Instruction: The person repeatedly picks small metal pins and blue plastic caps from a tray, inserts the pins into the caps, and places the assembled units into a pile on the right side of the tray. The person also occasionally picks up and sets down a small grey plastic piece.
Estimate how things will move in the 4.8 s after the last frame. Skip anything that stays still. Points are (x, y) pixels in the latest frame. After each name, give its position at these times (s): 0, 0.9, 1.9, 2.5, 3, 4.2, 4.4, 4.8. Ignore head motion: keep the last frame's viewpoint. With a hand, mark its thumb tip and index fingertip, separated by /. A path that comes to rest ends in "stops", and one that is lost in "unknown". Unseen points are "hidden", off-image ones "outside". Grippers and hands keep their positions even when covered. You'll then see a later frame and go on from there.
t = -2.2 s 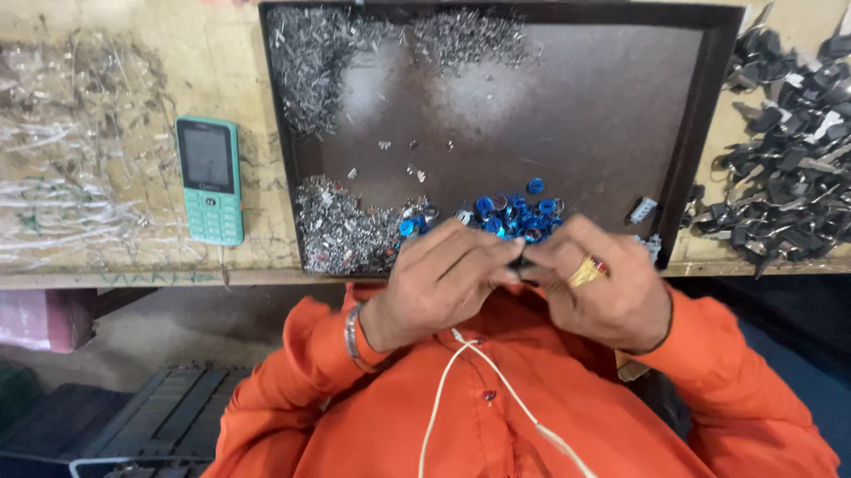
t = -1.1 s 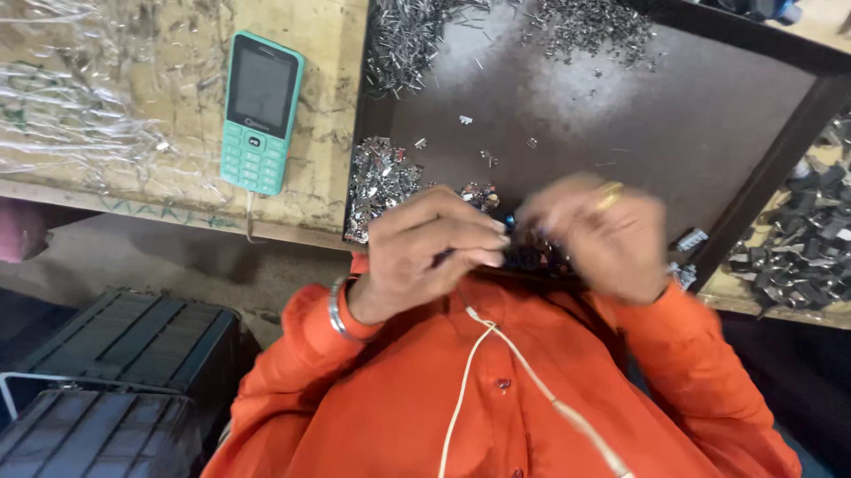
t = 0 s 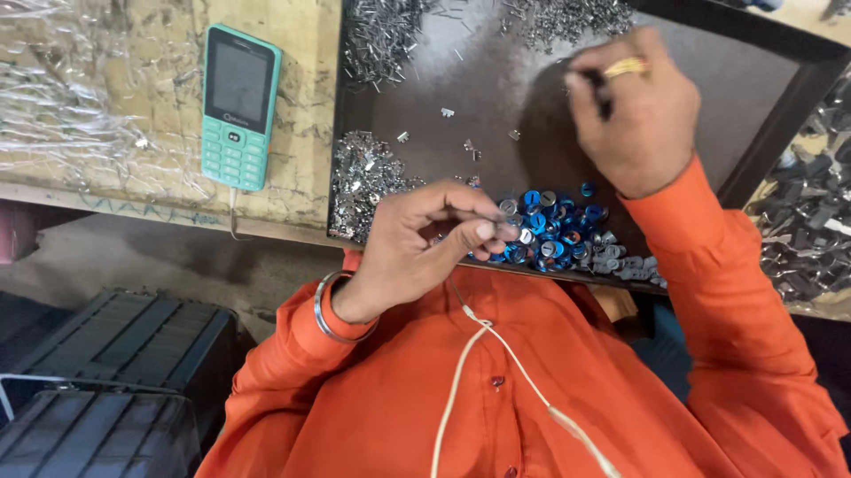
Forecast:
grey lock cylinder: (677, 233) (677, 233) (677, 233) (677, 233) (677, 233) (677, 233) (678, 233) (536, 258)
small metal shutter piece: (505, 231) (529, 202) (512, 229) (481, 194) (505, 220) (515, 288) (508, 268) (521, 258)
thin metal pin: hidden hidden hidden (487, 193) (510, 220) hidden hidden hidden
left hand: (476, 220)/(486, 209) (520, 197)/(524, 207) (491, 231)/(495, 229) (474, 192)/(477, 186) (494, 221)/(484, 226) (503, 290)/(499, 284) (513, 273)/(508, 266) (518, 264)/(507, 254)
right hand: (588, 84)/(597, 79) (586, 139)/(589, 133) (464, 15)/(470, 11) (503, 180)/(513, 171) (521, 223)/(527, 213) (551, 254)/(581, 226) (653, 227)/(678, 208) (542, 254)/(542, 235)

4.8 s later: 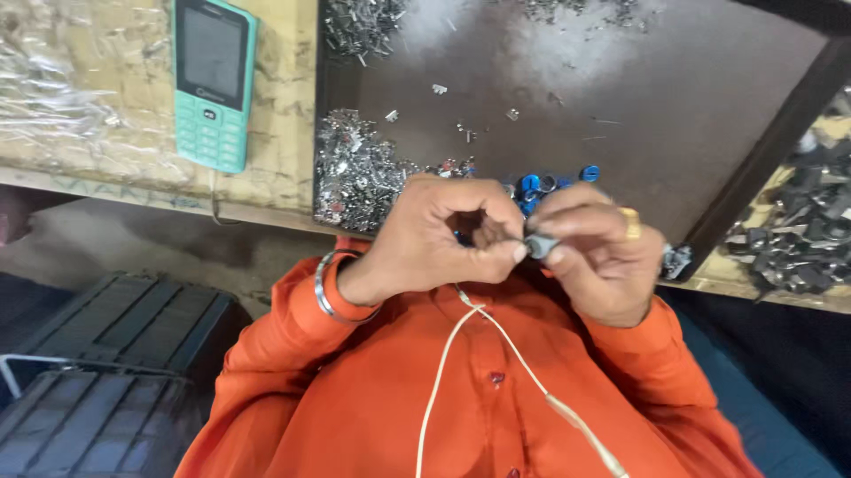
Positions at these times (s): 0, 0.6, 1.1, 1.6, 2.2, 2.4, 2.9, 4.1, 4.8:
grey lock cylinder: (539, 246) (547, 262) (540, 266) (508, 237) (526, 214) (538, 223) hidden (518, 225) hidden
blue cap: hidden hidden hidden hidden (549, 231) (540, 227) hidden (529, 225) hidden
black keys with blue-capped cylinder attached: (811, 153) (811, 153) (811, 153) (811, 153) (811, 153) (811, 153) (811, 153) (577, 142) hidden
small metal shutter piece: (523, 246) (527, 269) (517, 263) hidden hidden hidden hidden hidden hidden
left hand: (519, 252)/(507, 241) (518, 270)/(509, 266) (512, 263)/(505, 257) (504, 238)/(510, 209) (511, 218)/(524, 196) (520, 231)/(533, 209) (514, 256)/(536, 235) (520, 232)/(516, 212) (346, 191)/(354, 199)
right hand: (545, 242)/(546, 221) (566, 269)/(545, 254) (537, 282)/(534, 251) (533, 231)/(530, 223) (564, 233)/(571, 223) (551, 241)/(564, 231) (793, 211)/(820, 181) (557, 235)/(584, 213) (424, 152)/(420, 126)

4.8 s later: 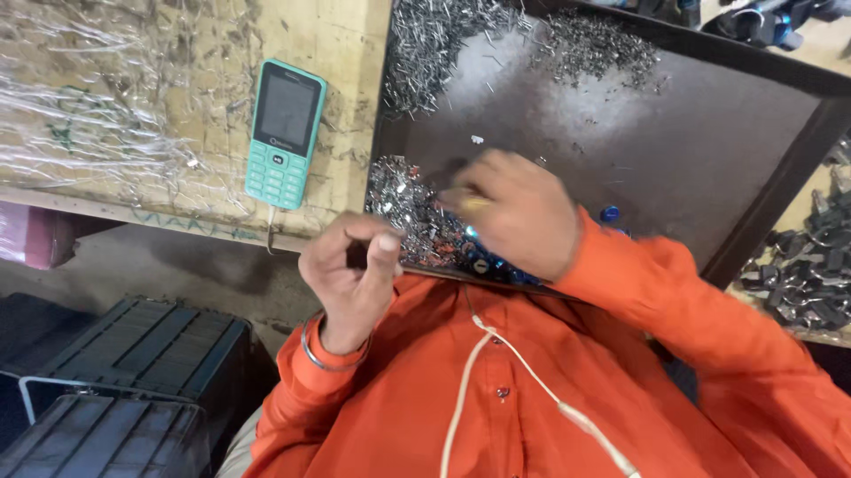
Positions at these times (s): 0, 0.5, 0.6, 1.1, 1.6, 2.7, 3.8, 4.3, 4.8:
small metal shutter piece: hidden hidden hidden hidden hidden (470, 240) (491, 253) (478, 249) (482, 220)
left hand: (387, 228)/(391, 234) (470, 246)/(462, 220) (473, 246)/(473, 233) (441, 232)/(434, 224) (455, 241)/(446, 230) (459, 243)/(457, 229) (486, 255)/(490, 251) (481, 248)/(471, 244) (477, 225)/(476, 218)
right hand: (455, 193)/(453, 171) (491, 243)/(490, 236) (533, 233)/(525, 230) (626, 172)/(635, 168) (550, 193)/(550, 184) (537, 235)/(540, 220) (509, 243)/(495, 237) (488, 82)/(479, 74) (510, 220)/(513, 209)

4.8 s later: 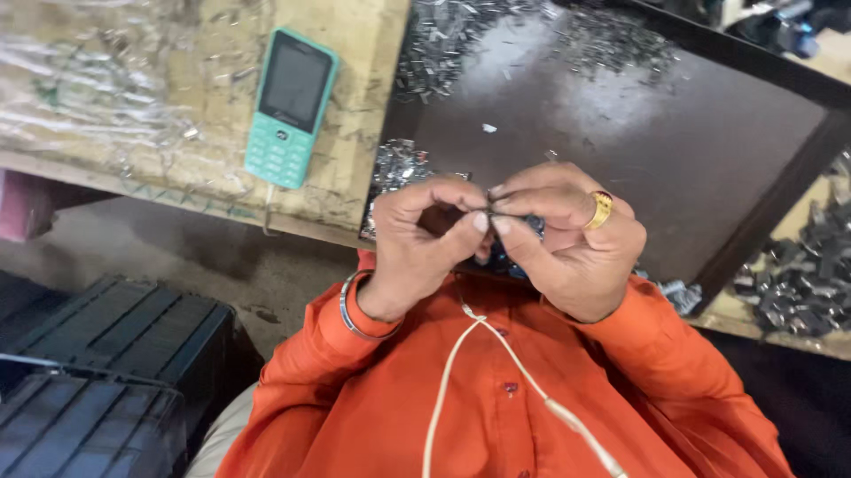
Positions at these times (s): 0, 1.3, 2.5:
small metal shutter piece: (488, 212) (492, 228) (561, 284)
left hand: (482, 217)/(481, 210) (493, 235)/(476, 232) (552, 285)/(546, 277)
right hand: (516, 213)/(521, 203) (507, 240)/(506, 230) (612, 266)/(619, 258)

